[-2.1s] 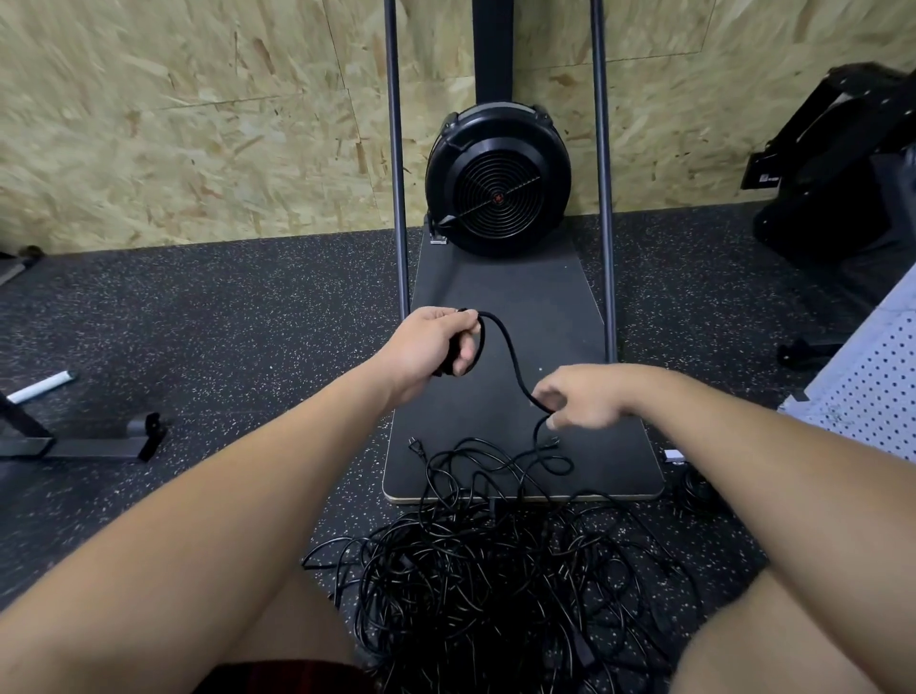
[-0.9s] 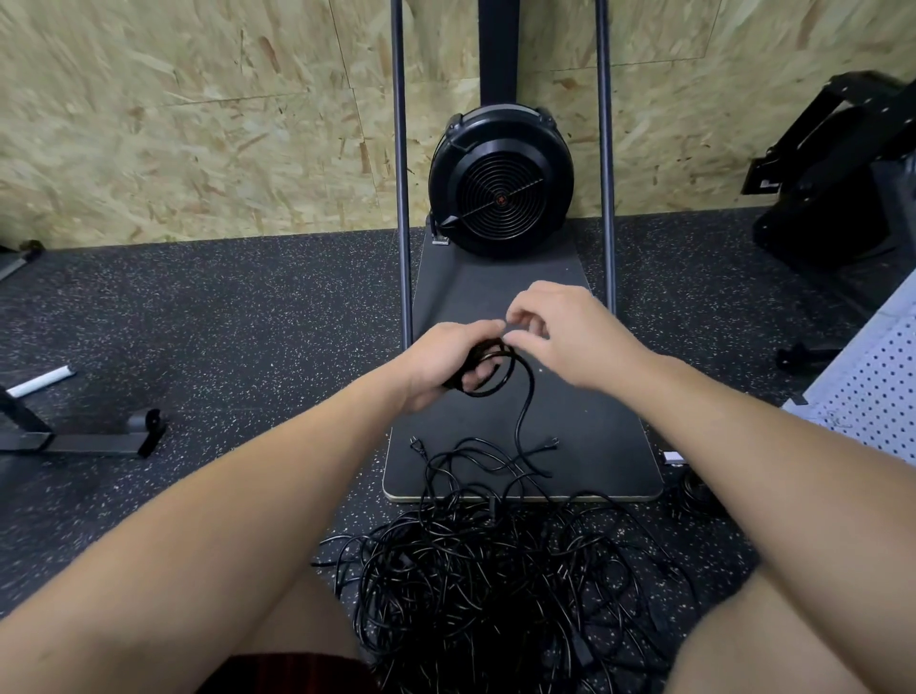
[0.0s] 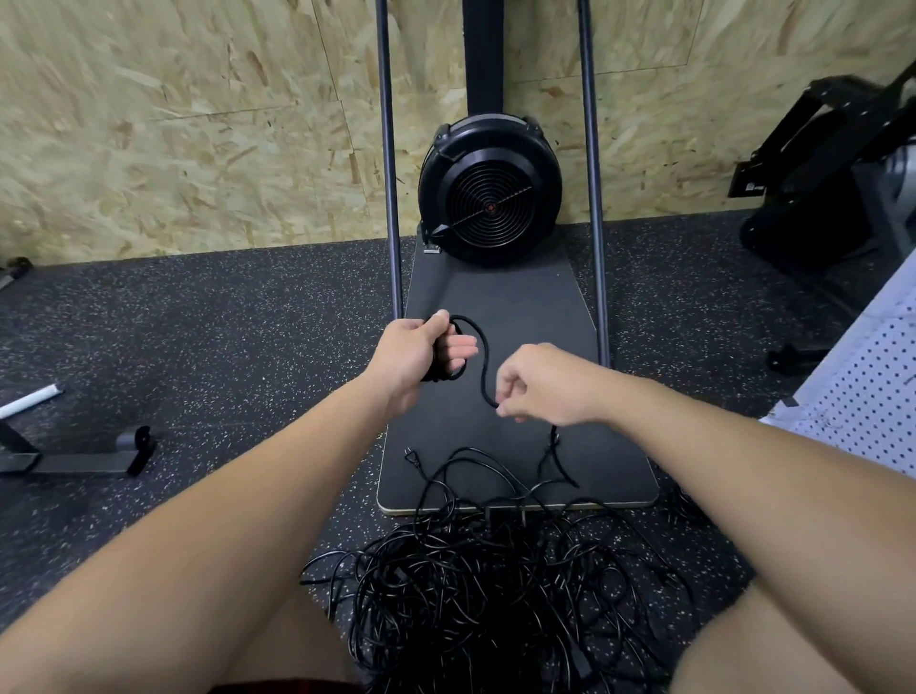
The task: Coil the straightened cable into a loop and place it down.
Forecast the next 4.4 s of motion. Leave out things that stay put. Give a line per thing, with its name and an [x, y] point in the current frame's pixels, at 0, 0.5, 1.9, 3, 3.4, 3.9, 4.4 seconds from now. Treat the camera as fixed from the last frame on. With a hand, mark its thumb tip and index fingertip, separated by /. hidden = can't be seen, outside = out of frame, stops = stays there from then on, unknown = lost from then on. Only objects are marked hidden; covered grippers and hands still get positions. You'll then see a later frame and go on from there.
black power cable: [458, 348] [487, 382] [427, 341] [471, 354] [456, 356] [486, 369] [476, 339]
left hand: [447, 314]/[453, 334] [496, 340]/[498, 366] [404, 306]/[408, 321] [471, 318]/[474, 339] [467, 314]/[465, 338] [508, 338]/[494, 361] [476, 314]/[471, 326]
right hand: [499, 409]/[508, 413] [485, 362]/[494, 341] [503, 387]/[521, 397] [514, 452]/[505, 438] [485, 381]/[475, 386] [493, 343]/[517, 333] [532, 400]/[533, 391]

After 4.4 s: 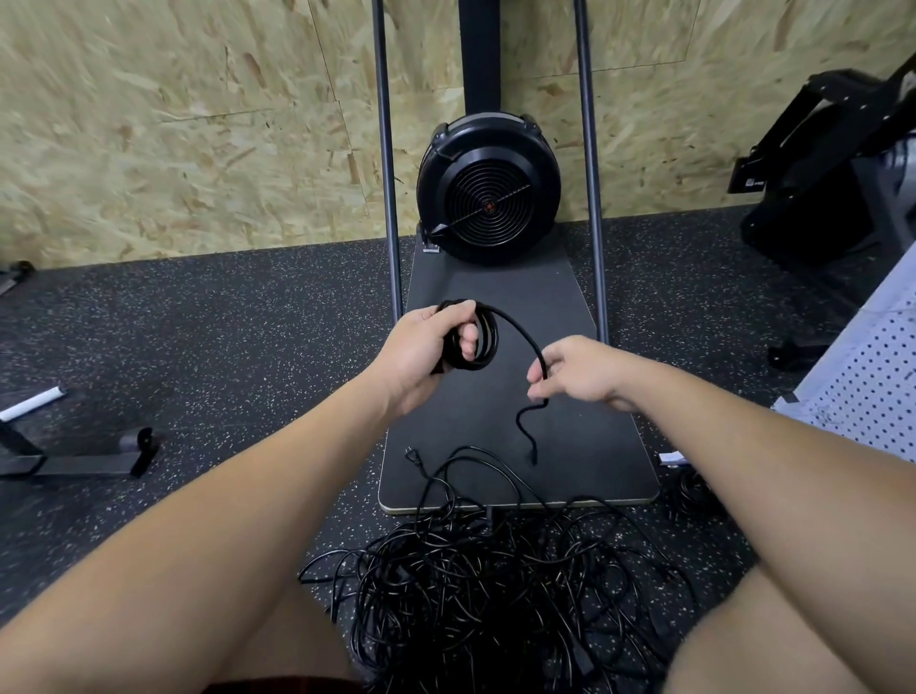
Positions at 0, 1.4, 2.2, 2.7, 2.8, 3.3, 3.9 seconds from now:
black power cable: [474, 338] [487, 380] [497, 345] [480, 347] [477, 348] [485, 355] [502, 369]
left hand: [473, 313]/[469, 324] [509, 385]/[493, 382] [496, 324]/[490, 342] [465, 296]/[475, 336] [459, 295]/[467, 340] [467, 295]/[481, 341] [496, 308]/[490, 338]
right hand: [531, 398]/[532, 389] [509, 367]/[502, 337] [508, 308]/[521, 330] [502, 339]/[504, 366] [513, 356]/[513, 377] [547, 337]/[547, 357] [506, 337]/[497, 352]

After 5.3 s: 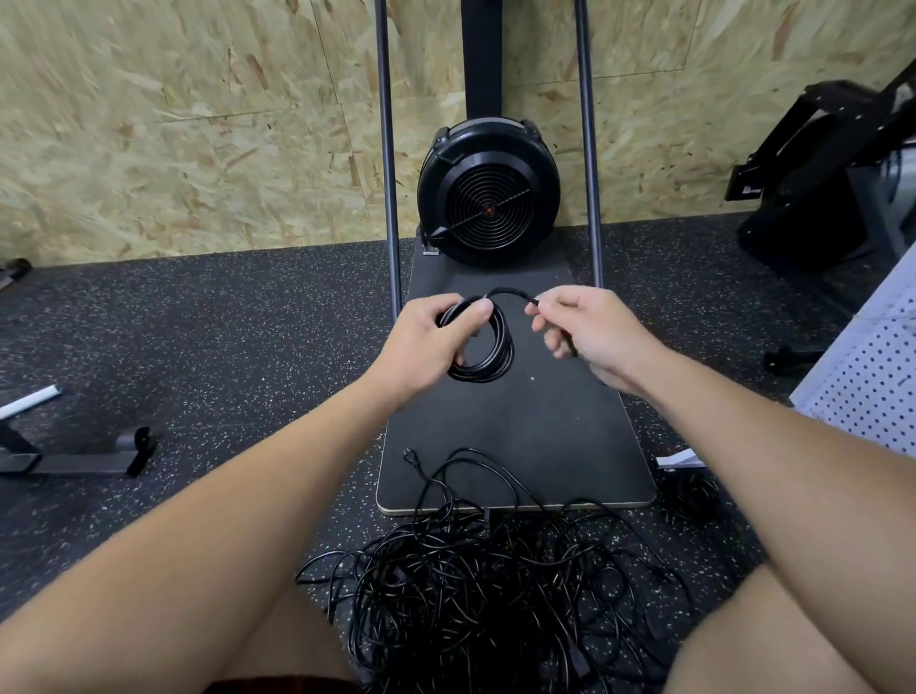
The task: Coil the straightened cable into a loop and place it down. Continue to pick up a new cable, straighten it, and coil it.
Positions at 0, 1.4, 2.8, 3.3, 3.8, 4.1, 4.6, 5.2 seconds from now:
black power cable: [482, 341] [494, 361] [544, 310] [671, 357] [709, 491] [714, 504] [694, 510] [694, 510]
left hand: [484, 305]/[465, 340] [487, 331]/[498, 319] [528, 287]/[530, 274] [646, 356]/[662, 353] [687, 482]/[694, 483] [679, 507]/[705, 503] [631, 470]/[644, 463] [466, 474]/[471, 469]
right hand: [545, 307]/[533, 317] [519, 361]/[499, 358] [568, 263]/[552, 308] [701, 337]/[680, 357] [729, 485]/[726, 485] [732, 503]/[735, 504] [708, 455]/[700, 456] [481, 485]/[492, 494]

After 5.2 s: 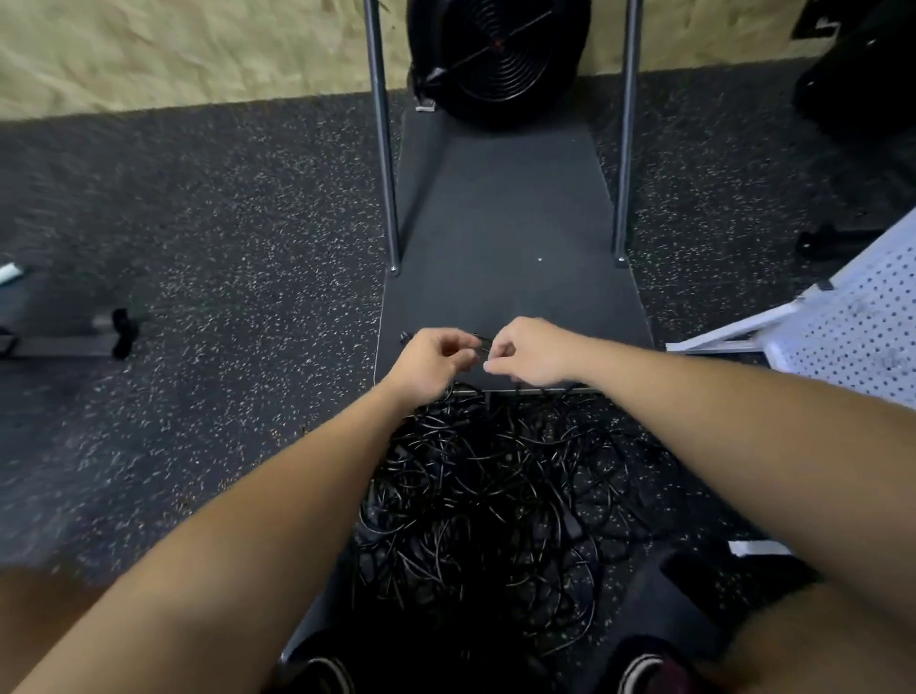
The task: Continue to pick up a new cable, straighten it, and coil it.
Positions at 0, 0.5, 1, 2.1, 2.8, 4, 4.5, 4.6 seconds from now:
black power cable: hidden [459, 433] [468, 228] [468, 188] [493, 82] [466, 267] [518, 237] [520, 253]
left hand: [469, 358]/[475, 353] [407, 436]/[442, 437] [456, 292]/[454, 274] [470, 208]/[467, 202] [464, 258]/[486, 256] [424, 242]/[424, 223] [427, 288]/[453, 250] [426, 310]/[481, 278]
right hand: [486, 369]/[497, 378] [481, 451]/[490, 456] [512, 229]/[499, 253] [507, 233]/[520, 232] [547, 93]/[539, 118] [476, 242]/[475, 265] [540, 133]/[514, 141] [536, 140]/[512, 149]

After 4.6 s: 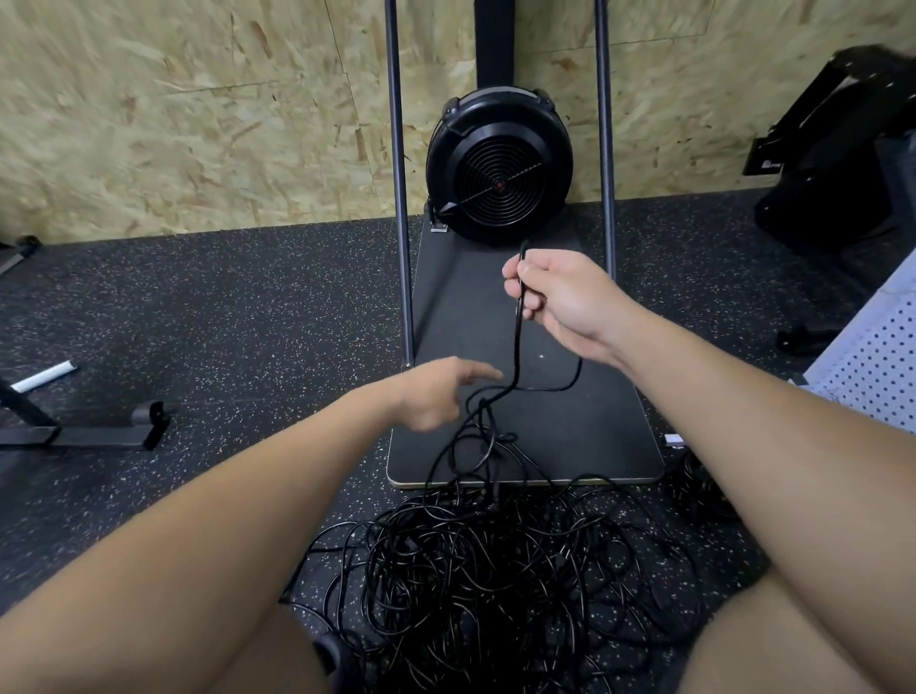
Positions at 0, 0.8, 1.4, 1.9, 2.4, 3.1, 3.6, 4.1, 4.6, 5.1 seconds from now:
black power cable: [517, 358] [540, 368] [494, 368] [499, 341] [506, 351] [471, 372] [485, 353] [487, 325] [443, 314] [467, 358]
left hand: [438, 404]/[486, 376] [499, 399]/[477, 407] [471, 333]/[461, 356] [456, 364]/[453, 379] [418, 346]/[398, 370] [483, 334]/[492, 370] [490, 309]/[502, 347] [475, 283]/[478, 316] [449, 292]/[455, 296] [482, 320]/[487, 353]
right hand: [525, 274]/[506, 281] [525, 278]/[545, 308] [502, 294]/[495, 317] [531, 329]/[522, 336] [581, 358]/[601, 364] [492, 353]/[496, 376] [516, 311]/[530, 340] [514, 345]/[531, 359] [513, 368]/[523, 386] [486, 343]/[512, 328]

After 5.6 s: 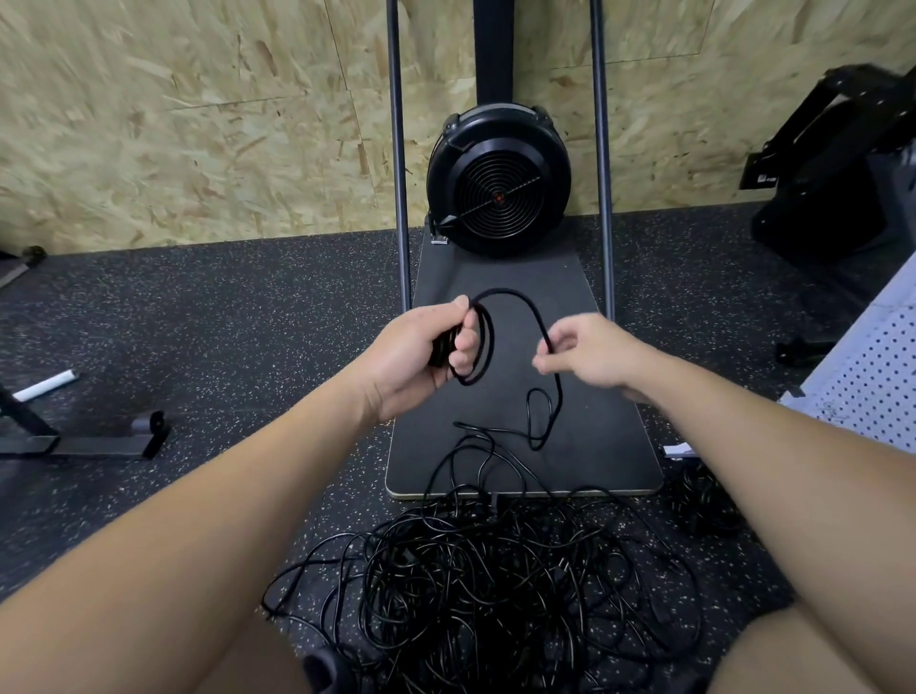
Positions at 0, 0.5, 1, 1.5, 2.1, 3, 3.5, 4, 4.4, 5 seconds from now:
black power cable: [472, 341] [441, 333] [466, 366] [472, 360] [466, 334] [451, 354] [470, 363] [469, 364] [475, 365] [457, 332]
left hand: [469, 306]/[469, 328] [443, 307]/[450, 316] [472, 339]/[464, 360] [493, 351]/[475, 377] [453, 301]/[458, 322] [459, 328]/[463, 338] [497, 355]/[473, 378] [481, 355]/[485, 361] [479, 334]/[483, 353] [443, 299]/[449, 313]
right hand: [536, 368]/[539, 361] [513, 379]/[525, 398] [489, 385]/[488, 380] [545, 364]/[553, 346] [516, 340]/[511, 365] [481, 402]/[477, 396] [545, 371]/[547, 350] [511, 347]/[530, 367] [504, 342]/[511, 354] [556, 413]/[551, 406]

